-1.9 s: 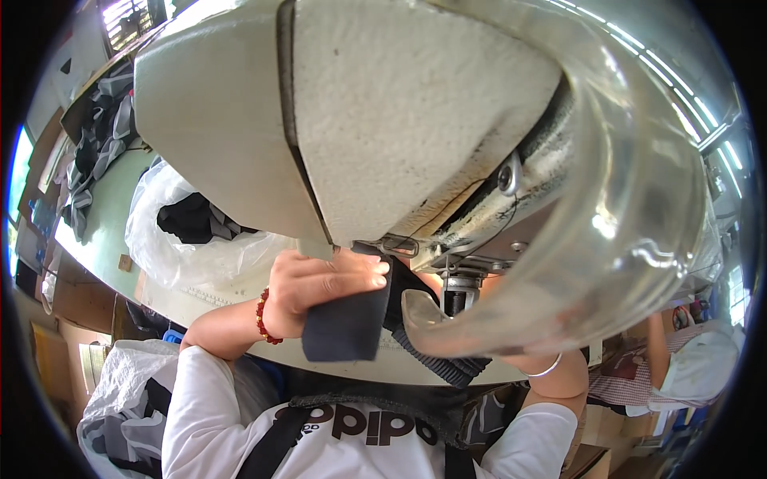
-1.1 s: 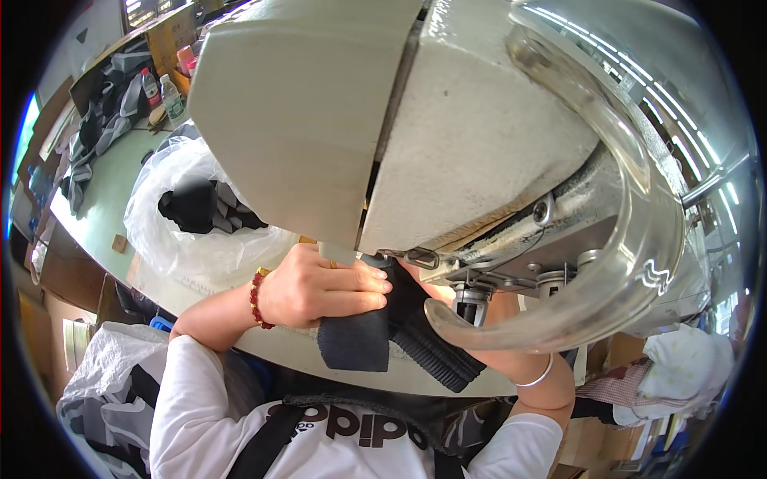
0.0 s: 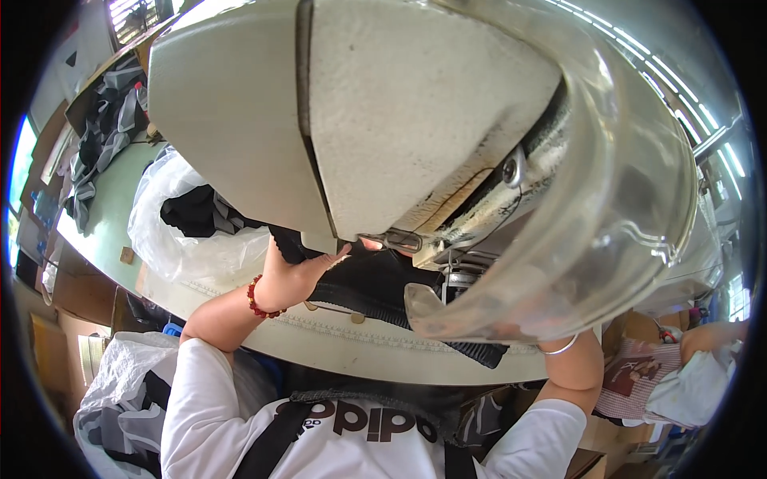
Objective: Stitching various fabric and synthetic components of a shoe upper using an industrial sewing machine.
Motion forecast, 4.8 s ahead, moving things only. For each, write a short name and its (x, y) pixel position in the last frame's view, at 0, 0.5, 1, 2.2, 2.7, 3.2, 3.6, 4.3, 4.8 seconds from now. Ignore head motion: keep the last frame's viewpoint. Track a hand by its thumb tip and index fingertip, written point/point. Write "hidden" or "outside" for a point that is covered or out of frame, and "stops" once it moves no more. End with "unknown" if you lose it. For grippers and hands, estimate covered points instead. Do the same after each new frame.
gray and black shoe upper with ribbed cuff: (378, 285) (400, 300) (401, 290) (374, 292) (364, 289) (380, 287) (393, 290) (380, 290) (380, 298)
left hand: (347, 252)/(348, 241) (360, 295)/(376, 281) (354, 279)/(372, 267) (328, 260)/(360, 256) (339, 278)/(359, 263) (348, 272)/(365, 260) (348, 276)/(366, 264) (340, 269)/(359, 253) (327, 306)/(361, 280)
right hand: (468, 295)/(452, 271) (463, 298)/(450, 281) (465, 298)/(455, 285) (422, 296)/(424, 304) (415, 294)/(418, 305) (423, 301)/(426, 267) (487, 258)/(449, 259) (419, 298)/(397, 284) (415, 293)/(404, 278)

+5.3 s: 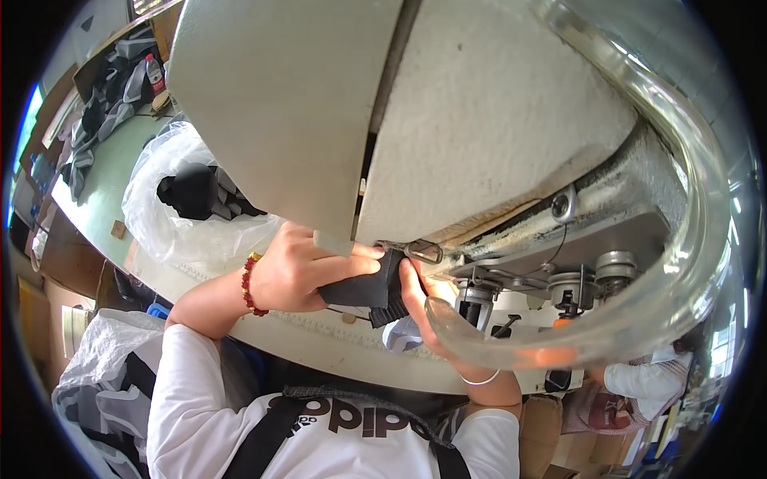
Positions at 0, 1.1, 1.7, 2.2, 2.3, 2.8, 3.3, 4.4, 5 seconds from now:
gray and black shoe upper with ribbed cuff: (379, 291) (375, 288) (379, 283) (382, 283) (382, 281) (382, 281) (385, 279) (388, 278) (391, 302)
left hand: (341, 280)/(369, 265) (339, 285)/(356, 276) (344, 290)/(359, 286) (342, 279)/(357, 276) (342, 275)/(358, 273) (347, 279)/(362, 275) (354, 284)/(364, 279) (351, 288)/(364, 283) (356, 265)/(370, 264)
right hand: (410, 297)/(403, 274) (414, 285)/(401, 283) (417, 289)/(403, 282) (430, 275)/(414, 276) (400, 284)/(393, 287) (401, 293)/(391, 271) (404, 300)/(398, 273) (393, 302)/(393, 268) (404, 287)/(400, 266)

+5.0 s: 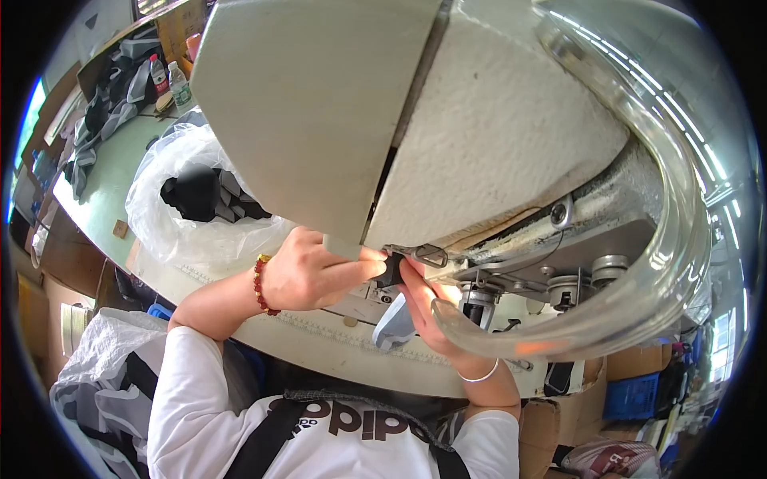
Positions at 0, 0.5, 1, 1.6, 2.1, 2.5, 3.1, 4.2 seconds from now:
gray and black shoe upper with ribbed cuff: (393, 305) (392, 316) (396, 313) (418, 304) (418, 304) (421, 321) (399, 319) (397, 314)
left hand: (360, 269)/(373, 268) (369, 281)/(377, 273) (368, 272)/(375, 259) (353, 231)/(340, 222) (333, 218)/(349, 217) (339, 238)/(350, 237) (352, 272)/(369, 269) (362, 284)/(371, 275)
right hand: (406, 291)/(402, 270) (403, 286)/(401, 272) (405, 281)/(406, 264) (398, 230)/(412, 213) (398, 224)/(408, 210) (401, 278)/(405, 265) (411, 280)/(398, 269) (413, 284)/(402, 267)

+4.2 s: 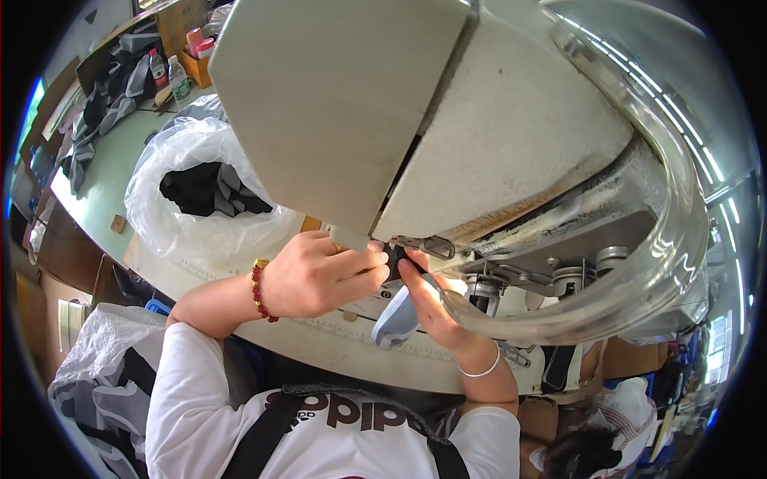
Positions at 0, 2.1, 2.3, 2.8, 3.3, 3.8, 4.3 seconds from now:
left hand: (364, 278)/(373, 270) (368, 270)/(382, 259) (369, 261)/(378, 252) (362, 253)/(369, 246) (364, 249)/(378, 246) (360, 248)/(374, 247) (353, 246)/(372, 242)
right hand: (414, 279)/(403, 261) (410, 290)/(404, 264) (414, 282)/(417, 256) (412, 299)/(413, 269) (408, 294)/(406, 266) (405, 292)/(404, 265) (437, 282)/(436, 259)

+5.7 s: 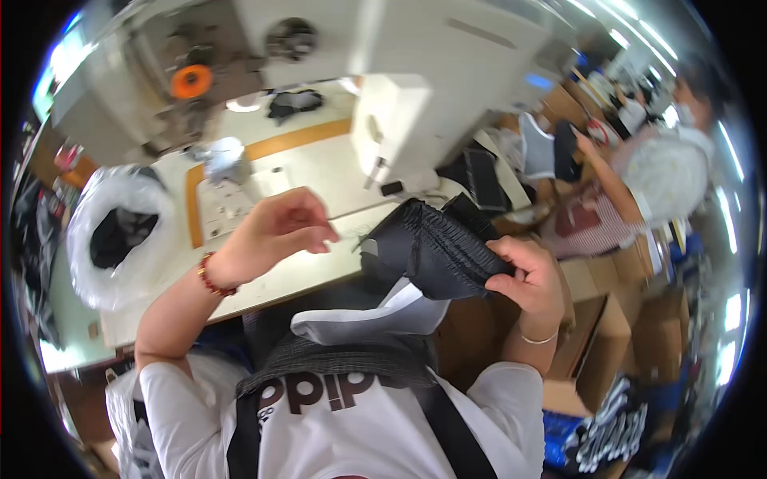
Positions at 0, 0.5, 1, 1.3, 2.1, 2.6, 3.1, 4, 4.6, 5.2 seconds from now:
gray and black shoe upper with ribbed cuff: (413, 269) (519, 326) (446, 311) stops
gray and black shoe upper with ribbed cuff: hidden hidden (169, 452) (185, 446) (115, 439) (206, 314) (302, 250) (309, 259) (303, 240) (305, 235)
left hand: (317, 235)/(318, 221) (241, 249)/(244, 234) (143, 388)/(128, 359) (186, 463)/(162, 443) unknown
right hand: (480, 286)/(481, 259) (558, 303)/(557, 300) (473, 254)/(472, 244) (382, 302)/(368, 290) (313, 345)/(283, 339) (286, 279)/(267, 196) (342, 202)/(333, 193) (272, 228)/(273, 217) (322, 221)/(325, 191) (310, 204)/(311, 191)

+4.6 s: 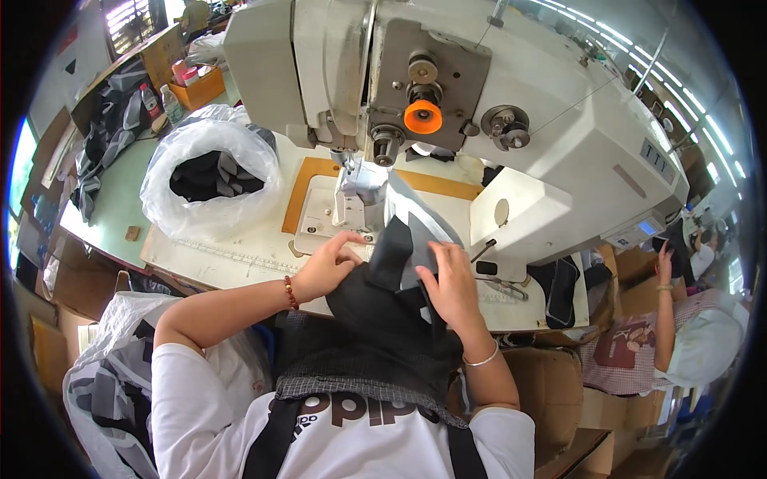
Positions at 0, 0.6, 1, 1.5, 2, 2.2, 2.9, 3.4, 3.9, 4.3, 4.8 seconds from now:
gray and black shoe upper with ribbed cuff: (393, 278) (397, 275) (398, 264) (398, 269) (385, 271) (386, 268) (390, 271) (376, 255) (370, 249) stops
left hand: (350, 257)/(366, 248) (394, 263)/(387, 251) (399, 232)/(396, 216) (389, 233)/(386, 243) (370, 235)/(373, 247) (372, 241)/(373, 250) (378, 241)/(377, 251) (204, 180)/(207, 174) (245, 187)/(241, 157) (236, 179)/(245, 169) (220, 177)/(239, 166)
right hand: (416, 269)/(431, 244) (414, 249)/(418, 238) (412, 220)/(411, 221) (397, 203)/(403, 197) (392, 195)/(389, 192) (387, 196)/(380, 186) (389, 191)/(381, 181) (393, 196)/(382, 184) (384, 192)/(373, 181) stops

